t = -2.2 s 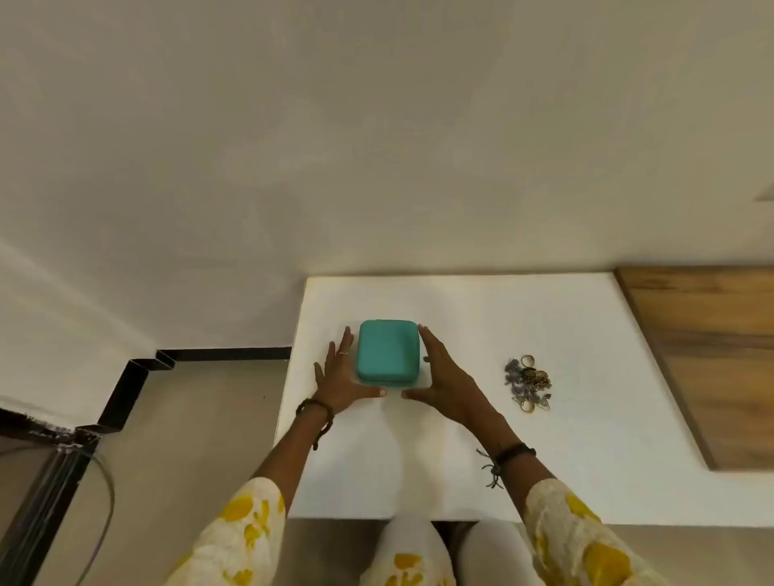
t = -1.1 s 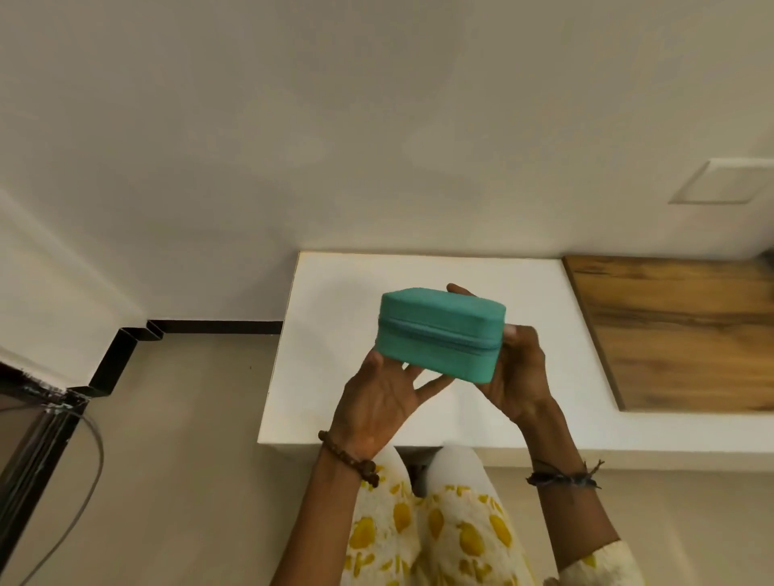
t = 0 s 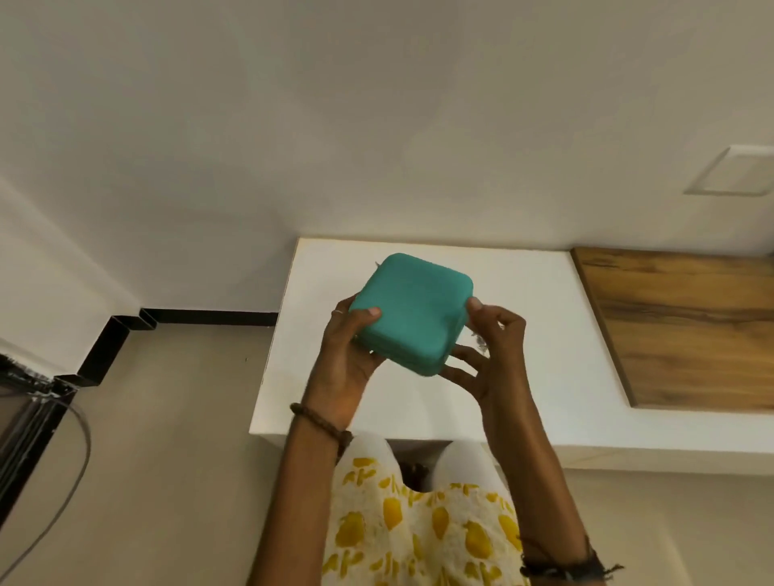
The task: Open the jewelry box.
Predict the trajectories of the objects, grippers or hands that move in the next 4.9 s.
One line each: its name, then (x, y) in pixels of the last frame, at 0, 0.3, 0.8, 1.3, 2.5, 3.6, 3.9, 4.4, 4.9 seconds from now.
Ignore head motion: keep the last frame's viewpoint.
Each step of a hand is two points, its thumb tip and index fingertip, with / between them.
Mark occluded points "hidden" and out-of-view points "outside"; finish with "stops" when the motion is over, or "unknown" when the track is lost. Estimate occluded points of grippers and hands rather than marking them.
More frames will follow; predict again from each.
teal jewelry box: (411, 313) (429, 304) (403, 307) (409, 310) (420, 334) (428, 336) (454, 319) (412, 328) (420, 347)
left hand: (375, 312)/(383, 288) (375, 287)/(391, 282) (376, 287)/(392, 283) (384, 287)/(400, 290) (388, 296)/(407, 296) (410, 294)/(421, 297) (381, 290)/(409, 289) (369, 315)/(411, 300) (396, 362)/(419, 325)
right hand: (459, 301)/(471, 300) (454, 310)/(467, 313) (447, 327)/(458, 295) (453, 333)/(458, 335) (487, 330)/(484, 326) (463, 328)/(489, 296) (464, 318)/(500, 293) (444, 365)/(468, 320) (446, 336)/(428, 303)

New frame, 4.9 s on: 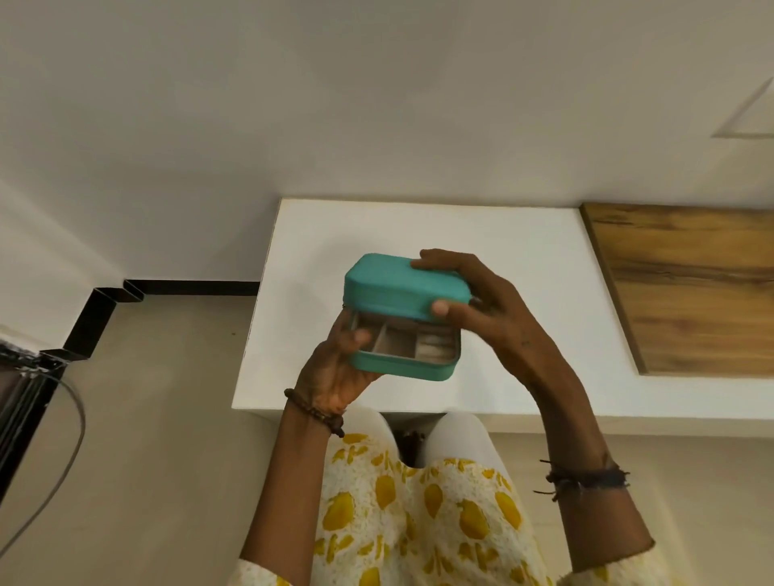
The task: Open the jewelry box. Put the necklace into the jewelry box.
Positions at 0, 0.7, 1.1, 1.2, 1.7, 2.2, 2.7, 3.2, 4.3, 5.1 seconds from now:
teal jewelry box: (405, 315) (415, 292) (407, 306) (401, 315) (391, 323) stops
thin dark silver necklace: hidden (401, 311) (401, 311) (401, 311) (401, 311) (394, 318) (387, 324) (381, 329) hidden hidden
gold pendant necklace: hidden (426, 311) (426, 311) (426, 311) (426, 311) (416, 320) (406, 328) (398, 336) (399, 341) (453, 330)
left hand: (377, 333)/(407, 290) (409, 365)/(372, 253) (401, 373)/(377, 276) (394, 379)/(371, 286) (385, 380)/(361, 294) (398, 323)/(403, 316) (398, 332)/(397, 327) (399, 337)/(407, 338) (389, 306)/(395, 306) (451, 317)/(452, 320)
right hand: (434, 302)/(415, 264) (480, 211)/(440, 241) (453, 241)/(441, 272) (443, 266)/(435, 285) (425, 306)/(427, 311) (418, 329)/(416, 330) (415, 327)/(421, 333) (405, 342)/(404, 360) (416, 364)/(407, 362) (458, 330)/(457, 326)

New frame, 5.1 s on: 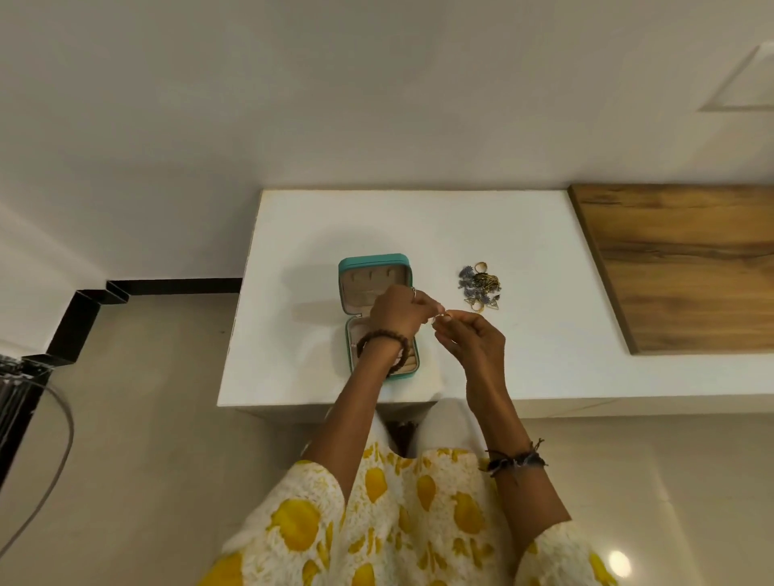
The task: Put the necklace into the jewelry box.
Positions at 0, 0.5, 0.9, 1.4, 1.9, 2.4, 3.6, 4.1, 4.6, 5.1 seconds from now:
teal jewelry box: (377, 313) (377, 313) (376, 313) (335, 281) (325, 275) stops
thin dark silver necklace: hidden (437, 319) (437, 318) (437, 318) (430, 321) (424, 323) (397, 302) (392, 298) stops
gold pendant necklace: (440, 317) (432, 331) (432, 331) (432, 331) (432, 331) (432, 331) (405, 314) (400, 309) stops
left hand: (438, 303)/(439, 306) (419, 328)/(414, 307) (380, 366)/(355, 332) (340, 335)/(319, 303) (367, 318)/(374, 298) (413, 320)/(413, 315) (385, 284)/(384, 273) (384, 281)/(381, 264) (376, 276)/(367, 261) (378, 274)/(366, 262)
right hand: (446, 316)/(445, 313) (450, 331)/(448, 327) (409, 353)/(410, 343) (376, 329)/(369, 310) (410, 309)/(402, 303) (444, 324)/(433, 320) (407, 288)/(402, 292) (400, 287)/(395, 279) (395, 291)/(392, 283) (385, 287)/(393, 289)

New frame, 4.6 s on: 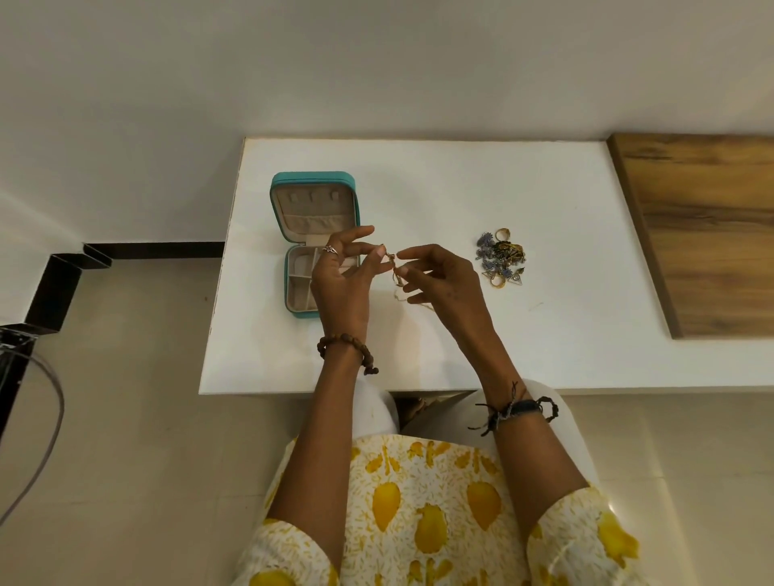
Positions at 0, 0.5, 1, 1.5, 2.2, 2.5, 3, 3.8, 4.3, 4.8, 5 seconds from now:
thin dark silver necklace: (395, 274) (396, 272) (397, 271) (397, 274) (415, 270) (413, 270) (408, 280) (410, 246) (415, 251) (406, 241) (397, 243)
left hand: (380, 247)/(369, 228) (383, 245)/(367, 229) (393, 244)/(375, 227) (389, 249)/(374, 233) (412, 253)/(414, 243) (403, 254)/(406, 252) (383, 244)/(390, 252) (375, 272)/(392, 264) (388, 275)/(392, 279) (392, 235)/(393, 233) (372, 216)/(388, 227)
right hand: (403, 265)/(399, 255) (391, 261)/(401, 263) (399, 256)/(405, 266) (403, 255)/(398, 245) (425, 242)/(417, 231) (426, 247)/(417, 237) (428, 252)/(421, 241) (447, 200)/(453, 176) (443, 212)/(436, 197) (421, 198)/(416, 185) (417, 209)/(410, 198)

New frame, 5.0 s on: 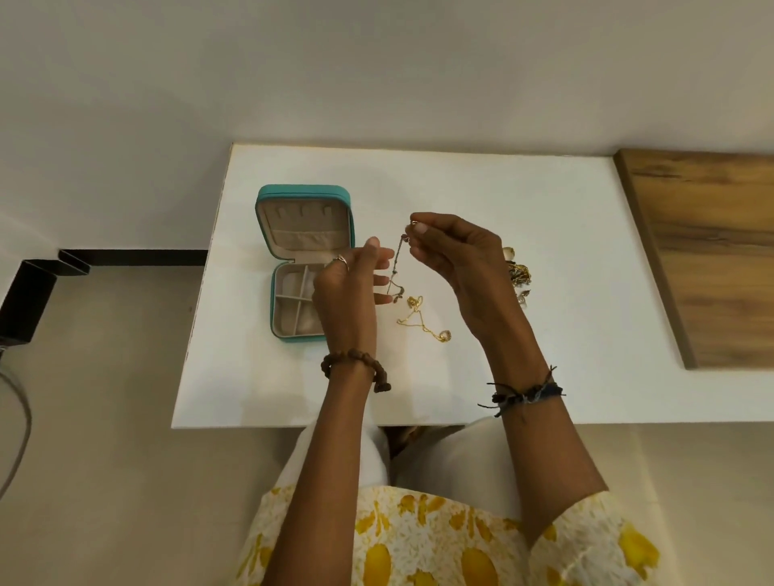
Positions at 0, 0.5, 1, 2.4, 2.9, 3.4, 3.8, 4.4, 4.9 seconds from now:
thin dark silver necklace: (397, 266) (397, 249) (391, 250) (418, 267) (411, 251) (407, 250) (402, 259) (394, 254) (382, 265)
left hand: (369, 236)/(388, 249) (382, 236)/(397, 242) (384, 247)/(392, 244) (376, 254)/(382, 253) (371, 250)/(376, 249) (364, 253)/(365, 253) (395, 285)/(395, 289) (397, 303)/(398, 308) (381, 322)/(385, 325)
right hand: (420, 229)/(412, 216) (414, 238)/(407, 228) (410, 248)/(402, 234) (406, 236)/(401, 254) (412, 231)/(416, 263) (409, 237)/(407, 251) (403, 240)/(406, 243) (399, 202)/(391, 200) (384, 191)/(378, 195)

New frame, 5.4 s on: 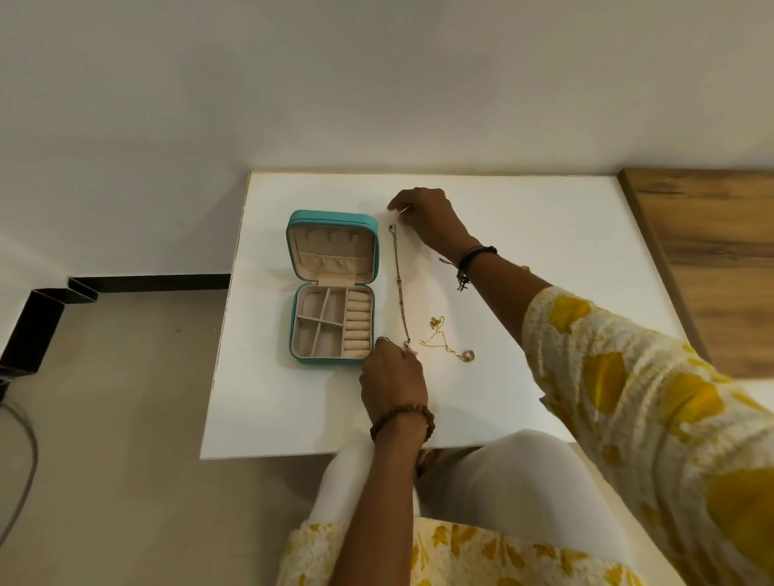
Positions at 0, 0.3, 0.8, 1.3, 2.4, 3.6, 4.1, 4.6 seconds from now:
gold pendant necklace: (444, 343) (444, 343) (444, 343) (444, 343) (447, 344) (456, 299) (455, 299) (460, 286)
left hand: (403, 344)/(402, 353) (406, 345)/(399, 348) (415, 342)/(410, 327) (412, 345)/(412, 329) (426, 316)/(432, 316) (453, 291)/(458, 291) (457, 294)/(460, 293) (468, 321)/(473, 321)
right hand: (409, 215)/(395, 211) (393, 219)/(399, 216) (405, 216)/(403, 215) (459, 294)/(443, 291) (470, 366)/(465, 353) (475, 293)/(471, 278) (455, 284)/(442, 281) (459, 246)/(450, 242)

